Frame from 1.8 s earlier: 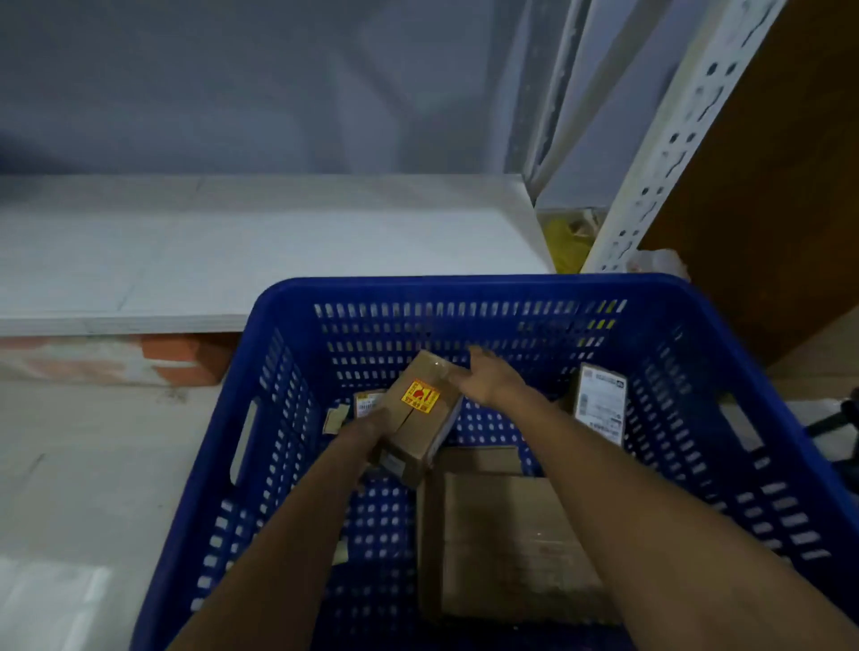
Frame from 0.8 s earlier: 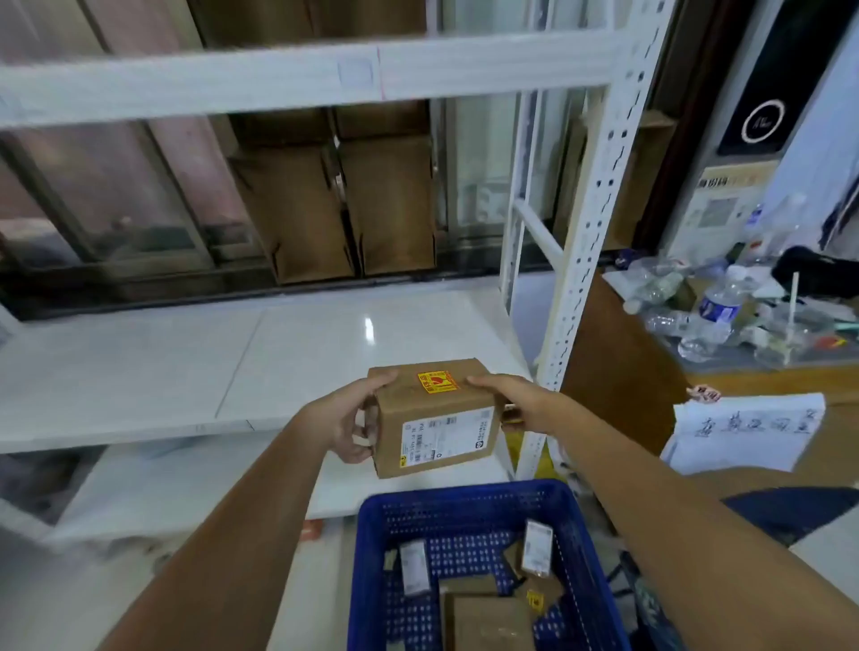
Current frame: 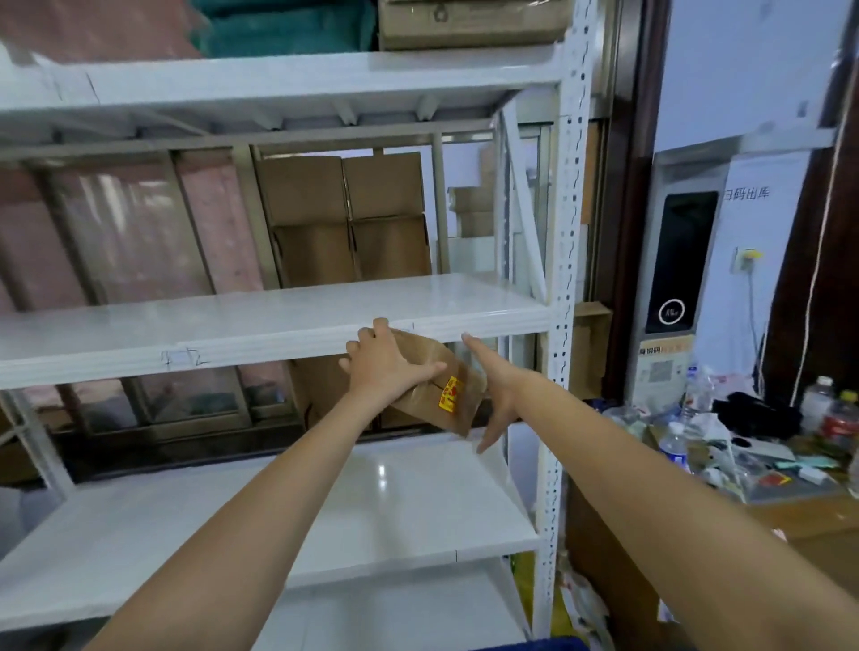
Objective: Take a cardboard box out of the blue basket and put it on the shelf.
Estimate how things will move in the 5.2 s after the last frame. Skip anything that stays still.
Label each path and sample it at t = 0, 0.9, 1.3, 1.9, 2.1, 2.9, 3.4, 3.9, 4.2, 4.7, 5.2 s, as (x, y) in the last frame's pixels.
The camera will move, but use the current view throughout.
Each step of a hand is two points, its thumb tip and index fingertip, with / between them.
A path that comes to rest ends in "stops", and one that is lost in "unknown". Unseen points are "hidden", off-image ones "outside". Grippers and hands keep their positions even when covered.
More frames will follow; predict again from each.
cardboard box with yellow fragile sticker: (436, 383) (447, 358) (460, 345) (443, 340) (437, 334) (452, 340) (430, 325) (272, 287) (195, 292) (154, 295) (175, 308)
left hand: (450, 362)/(388, 325) (458, 370)/(420, 333) (433, 313)/(422, 330) (411, 311)/(418, 325) (415, 307)/(379, 326) (467, 361)/(422, 290) (419, 304)/(421, 335) (220, 274)/(272, 313) (131, 272)/(191, 313) (95, 275)/(114, 288) (124, 292)/(135, 303)
right hand: (456, 334)/(460, 387) (464, 334)/(457, 354) (483, 323)/(471, 345) (488, 329)/(459, 365) (500, 327)/(481, 377) (484, 310)/(464, 352) (425, 309)/(439, 279) (250, 302)/(262, 224) (173, 289)/(220, 252) (131, 290)/(202, 259) (148, 293)/(206, 282)

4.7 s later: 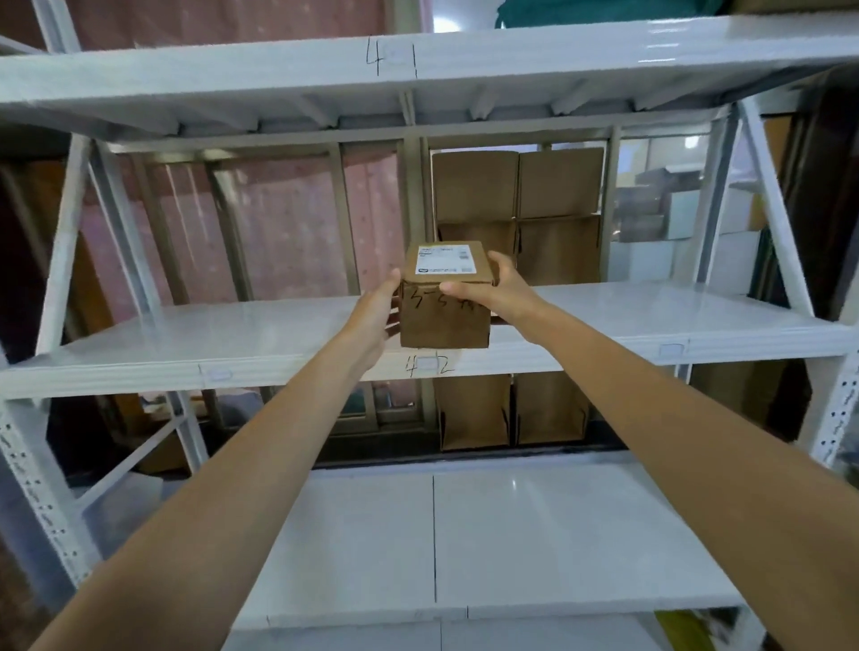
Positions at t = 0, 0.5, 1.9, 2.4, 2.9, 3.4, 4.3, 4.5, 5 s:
cardboard box with yellow fragile sticker: (446, 295) (422, 310) (413, 312) stops
left hand: (403, 271)/(420, 286) (384, 289)/(395, 302) (585, 424)/(580, 437) (781, 523)/(790, 549) (755, 545)/(745, 558) outside outside outside (788, 609)/outside
right hand: (444, 289)/(485, 256) (415, 292)/(443, 281) (664, 459)/(676, 442) outside outside/(852, 580) outside outside outside outside

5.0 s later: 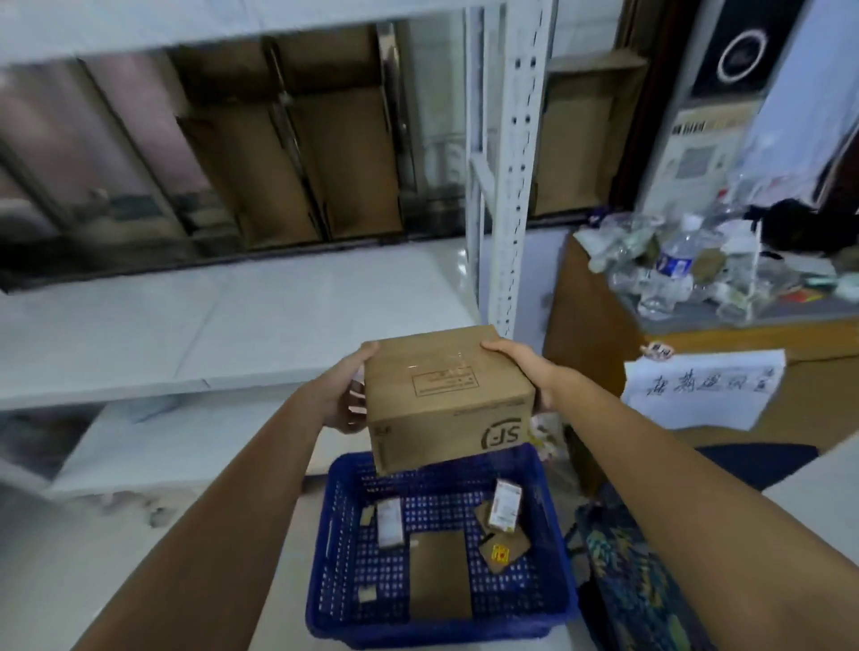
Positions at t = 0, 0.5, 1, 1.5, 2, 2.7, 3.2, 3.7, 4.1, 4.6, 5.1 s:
SF cardboard box marked 3-4-3014: (447, 399) (413, 94) (366, 9) (19, 15) outside outside outside outside stops
left hand: (385, 343)/(380, 389) outside/(312, 58) outside outside outside outside outside outside (179, 62)/(174, 66) (364, 249)/(363, 256) (396, 423)/(386, 432)
right hand: (480, 340)/(479, 373) (509, 27)/(494, 119) outside/(465, 34) outside outside outside outside outside (388, 46)/(400, 70) (462, 230)/(473, 231) (453, 426)/(463, 420)

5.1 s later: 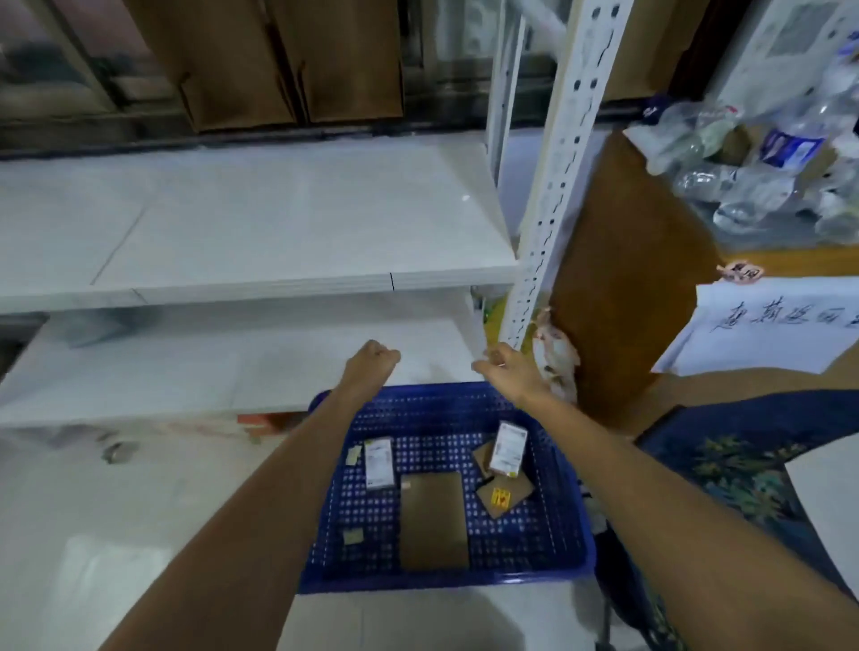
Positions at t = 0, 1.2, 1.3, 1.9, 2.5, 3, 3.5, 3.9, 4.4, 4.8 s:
flat cardboard box marked 1-3-1002: (434, 521) (443, 490) (444, 480) (476, 100) hidden hidden hidden hidden hidden hidden
left hand: (396, 356)/(384, 366) (422, 483)/(412, 483) (420, 469)/(412, 469) (361, 141)/(346, 211) unknown
right hand: (472, 362)/(482, 355) (462, 463)/(463, 446) (467, 449)/(468, 430) (512, 105)/(502, 120) unknown

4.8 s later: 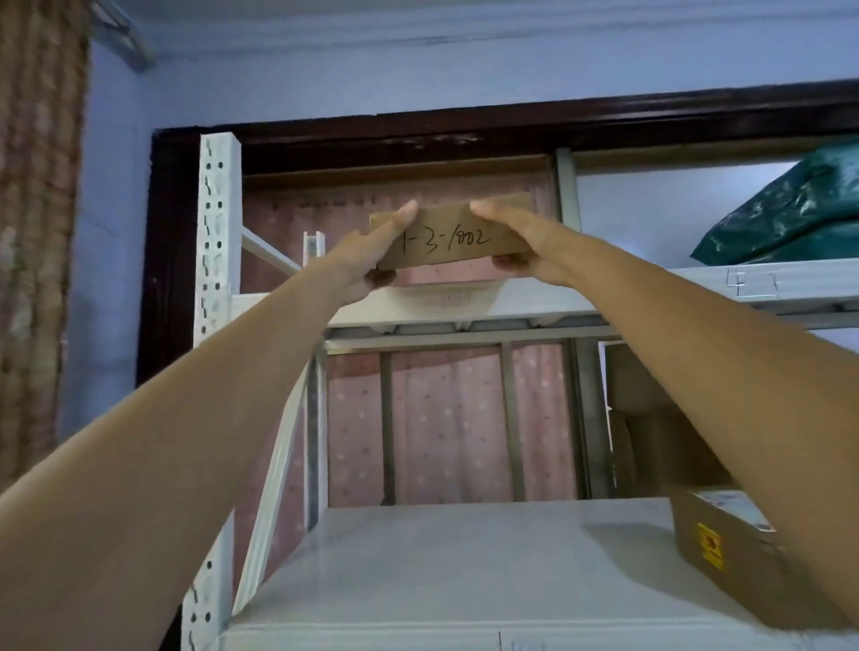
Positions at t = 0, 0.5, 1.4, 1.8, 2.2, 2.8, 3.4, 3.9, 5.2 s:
flat cardboard box marked 1-3-1002: (451, 232) (456, 253) (451, 255) (438, 257) stops
left hand: (424, 201)/(405, 234) (424, 223)/(396, 247) (400, 251)/(370, 260) (462, 413)/(445, 407) (691, 585)/(646, 577) unknown
right hand: (466, 201)/(478, 223) (468, 226)/(497, 243) (493, 237)/(522, 249) (516, 394)/(536, 377) outside/(788, 606) unknown

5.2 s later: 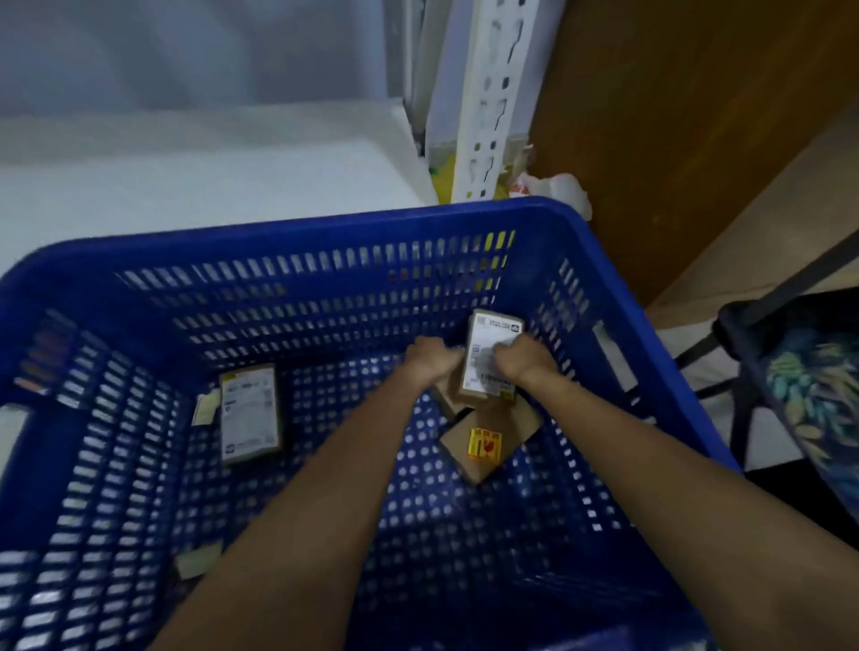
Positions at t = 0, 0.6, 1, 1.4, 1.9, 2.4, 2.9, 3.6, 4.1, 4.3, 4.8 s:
small cardboard box with white label, marked 3-2-3187: (490, 356) (475, 235) hidden hidden hidden hidden hidden hidden hidden hidden hidden
left hand: (465, 347)/(446, 366) (432, 207)/(448, 224) unknown
right hand: (497, 344)/(504, 359) (539, 189)/(540, 234) unknown

